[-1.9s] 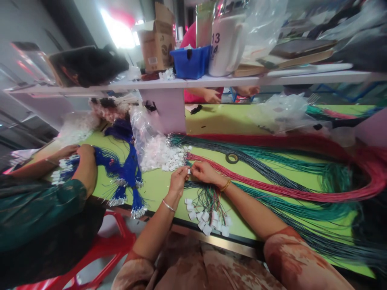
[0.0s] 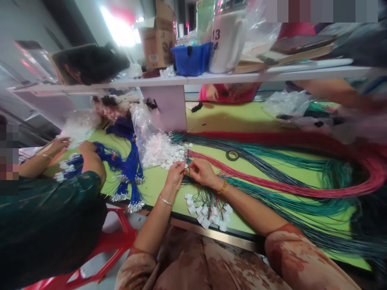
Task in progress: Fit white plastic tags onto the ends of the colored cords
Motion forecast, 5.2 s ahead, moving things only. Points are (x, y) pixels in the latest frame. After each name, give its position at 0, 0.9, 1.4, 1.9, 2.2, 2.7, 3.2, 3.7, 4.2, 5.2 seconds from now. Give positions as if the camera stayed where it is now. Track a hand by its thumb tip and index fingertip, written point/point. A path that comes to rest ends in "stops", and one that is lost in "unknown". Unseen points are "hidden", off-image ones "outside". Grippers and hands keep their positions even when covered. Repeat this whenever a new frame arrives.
right hand: (191, 169)/(192, 170) (197, 161)/(197, 164) (188, 157)/(189, 158) (193, 167)/(193, 169) (190, 169)/(193, 172) (194, 159)/(194, 162) (198, 153)/(199, 155) (192, 153)/(193, 155) (193, 166)/(195, 169) (191, 171)/(193, 172)

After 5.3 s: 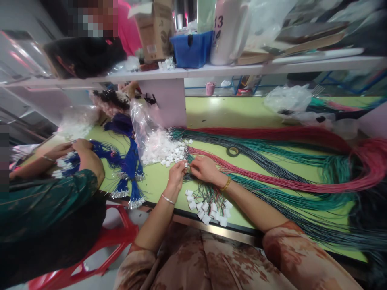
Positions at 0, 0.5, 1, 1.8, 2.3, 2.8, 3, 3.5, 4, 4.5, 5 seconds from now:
white plastic tag: hidden hidden hidden (173, 158) (181, 160) (184, 163) (186, 165) (184, 166) (184, 164) (183, 163) (187, 165)
left hand: (186, 161)/(186, 162) (189, 162)/(188, 163) (227, 208)/(231, 208) (172, 156)/(172, 155) (181, 158)/(182, 157) (186, 161)/(186, 159) (188, 163)/(188, 161) (186, 163)/(186, 162) (184, 161)/(184, 159) (183, 160)/(183, 160) (188, 162)/(188, 163)
right hand: (192, 168)/(193, 169) (193, 167)/(193, 170) (193, 176)/(194, 176) (187, 167)/(188, 169) (189, 162)/(191, 166) (187, 165)/(190, 169) (187, 167)/(192, 172) (197, 156)/(198, 160) (185, 152)/(186, 154) (192, 165)/(192, 165) (191, 168)/(193, 170)

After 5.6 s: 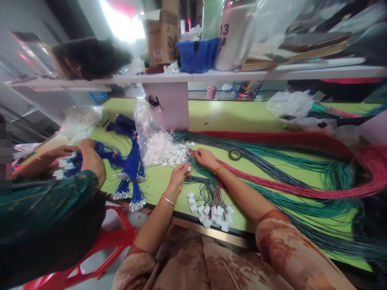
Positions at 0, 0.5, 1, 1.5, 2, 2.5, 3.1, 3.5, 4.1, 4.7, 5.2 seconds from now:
white plastic tag: hidden hidden hidden hidden hidden hidden (165, 161) (182, 159) (184, 163) (185, 167) (184, 167)
left hand: (191, 165)/(190, 166) (187, 164)/(188, 164) (188, 163)/(188, 163) (190, 164)/(190, 163) (195, 169)/(196, 167) (180, 168)/(183, 168) (171, 162)/(171, 161) (182, 158)/(182, 157) (187, 161)/(187, 161) stops
right hand: (196, 154)/(197, 157) (193, 161)/(194, 162) (194, 164)/(196, 167) (194, 166)/(196, 170) (194, 163)/(196, 167) (193, 177)/(192, 179) (184, 162)/(185, 164) (191, 160)/(193, 164) (189, 164)/(192, 169) (197, 163)/(197, 165) (200, 159)/(201, 161)

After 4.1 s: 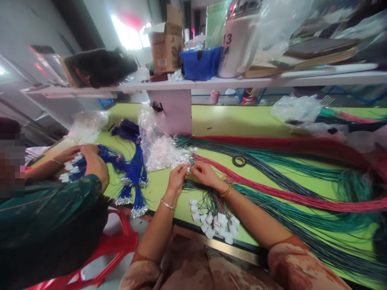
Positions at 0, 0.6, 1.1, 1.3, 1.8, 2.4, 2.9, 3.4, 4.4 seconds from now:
right hand: (192, 170)/(195, 175) (200, 169)/(200, 171) (203, 165)/(204, 167) (196, 166)/(198, 167) (196, 172)/(196, 172) (198, 174)/(197, 175) (195, 175)/(197, 177) (202, 162)/(203, 163) (199, 173)/(200, 173)

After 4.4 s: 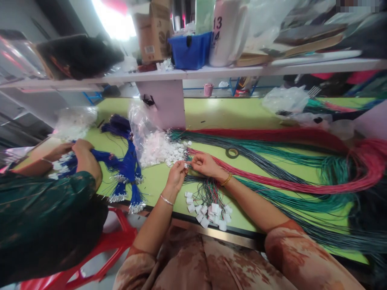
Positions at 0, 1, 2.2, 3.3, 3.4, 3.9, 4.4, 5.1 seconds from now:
white plastic tag: (186, 166) (197, 175) hidden hidden hidden hidden hidden hidden
white plastic tag: hidden hidden (173, 159) (185, 164) (186, 165) (180, 166) stops
left hand: (186, 162)/(184, 164) (204, 177)/(204, 176) (173, 155)/(172, 156) (185, 162)/(183, 165) (186, 163)/(184, 166) (182, 163)/(181, 164) (183, 162)/(182, 162) (181, 160)/(182, 160)
right hand: (194, 166)/(194, 166) (196, 156)/(199, 161) (186, 167)/(188, 169) (190, 168)/(191, 171) (190, 168)/(193, 171) (195, 162)/(196, 164) (196, 158)/(197, 160) (190, 164)/(192, 167)

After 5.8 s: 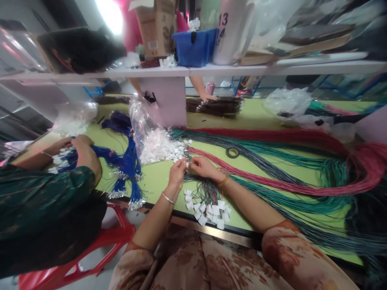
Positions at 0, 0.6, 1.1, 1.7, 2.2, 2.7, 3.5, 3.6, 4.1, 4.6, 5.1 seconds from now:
black tape roll: (232, 152) (232, 152) (232, 152) (232, 152) (232, 152) (232, 152) (216, 149) (202, 158) (196, 164) (193, 165) (195, 167)
left hand: (188, 160)/(188, 159) (189, 162)/(189, 162) (186, 161)/(187, 160) (184, 159)/(185, 158) (188, 160)/(188, 159) (187, 160)/(187, 160) (191, 163)/(190, 163) (192, 160)/(191, 160) (196, 161)/(193, 160) (194, 161)/(191, 165) (195, 164)/(194, 166)
right hand: (191, 161)/(193, 165) (203, 151)/(204, 153) (194, 144)/(194, 146) (192, 164)/(195, 169) (190, 164)/(194, 169) (192, 165)/(195, 169) (217, 148)/(217, 154) (206, 158)/(208, 163) (197, 167)/(202, 171) (197, 169)/(198, 171) (200, 155)/(199, 155)

